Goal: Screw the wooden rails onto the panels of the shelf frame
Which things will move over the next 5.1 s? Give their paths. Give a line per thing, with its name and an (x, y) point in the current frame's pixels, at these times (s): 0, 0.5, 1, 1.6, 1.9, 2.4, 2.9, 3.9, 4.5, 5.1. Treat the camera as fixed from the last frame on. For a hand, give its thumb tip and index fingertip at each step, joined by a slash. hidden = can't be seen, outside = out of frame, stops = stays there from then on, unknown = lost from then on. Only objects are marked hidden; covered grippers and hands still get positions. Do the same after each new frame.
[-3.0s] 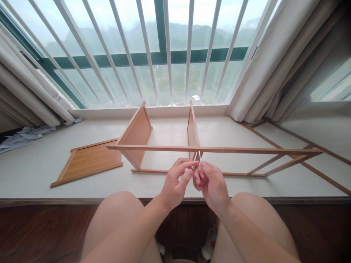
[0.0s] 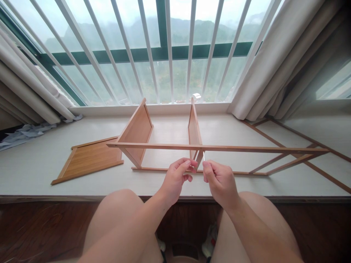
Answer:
small silver L-shaped hex key: (204, 157) (202, 156) (201, 154) (202, 153) (203, 152) (202, 151) (202, 151) (201, 149) stops
right hand: (205, 165)/(209, 181) (203, 164)/(208, 179) (203, 162)/(210, 175) (203, 161)/(207, 176) (205, 158)/(208, 177) (205, 154)/(206, 175) (204, 154)/(207, 172) (200, 154)/(204, 174) (205, 152)/(210, 170) (202, 153)/(207, 171)

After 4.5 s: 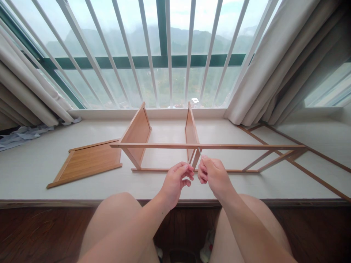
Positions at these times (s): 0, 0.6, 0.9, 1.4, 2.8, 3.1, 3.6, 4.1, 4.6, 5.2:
left hand: (188, 165)/(192, 172) (188, 166)/(191, 171) (187, 166)/(190, 171) (179, 157)/(181, 155) (173, 149)/(175, 146) stops
right hand: (202, 155)/(207, 173) (199, 157)/(205, 174) (201, 155)/(202, 171) (200, 153)/(202, 167) (202, 154)/(205, 173) (206, 156)/(210, 173) (205, 156)/(207, 172) (201, 157)/(204, 167) (203, 156)/(206, 169) (202, 159)/(202, 174)

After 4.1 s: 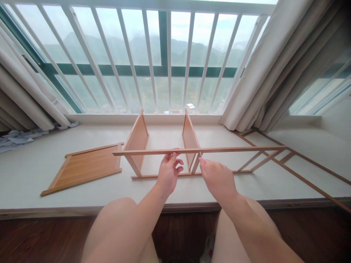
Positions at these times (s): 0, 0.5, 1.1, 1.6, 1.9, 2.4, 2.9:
left hand: (177, 153)/(178, 150) (177, 153)/(178, 151) (177, 153)/(178, 151) (188, 174)/(190, 169) (186, 176)/(192, 174) (186, 179)/(192, 172) (188, 183)/(192, 173)
right hand: (202, 161)/(204, 171) (204, 160)/(206, 172) (203, 163)/(203, 177) (201, 169)/(202, 179) (199, 170)/(199, 179) (193, 170)/(196, 174) (195, 175)/(196, 178)

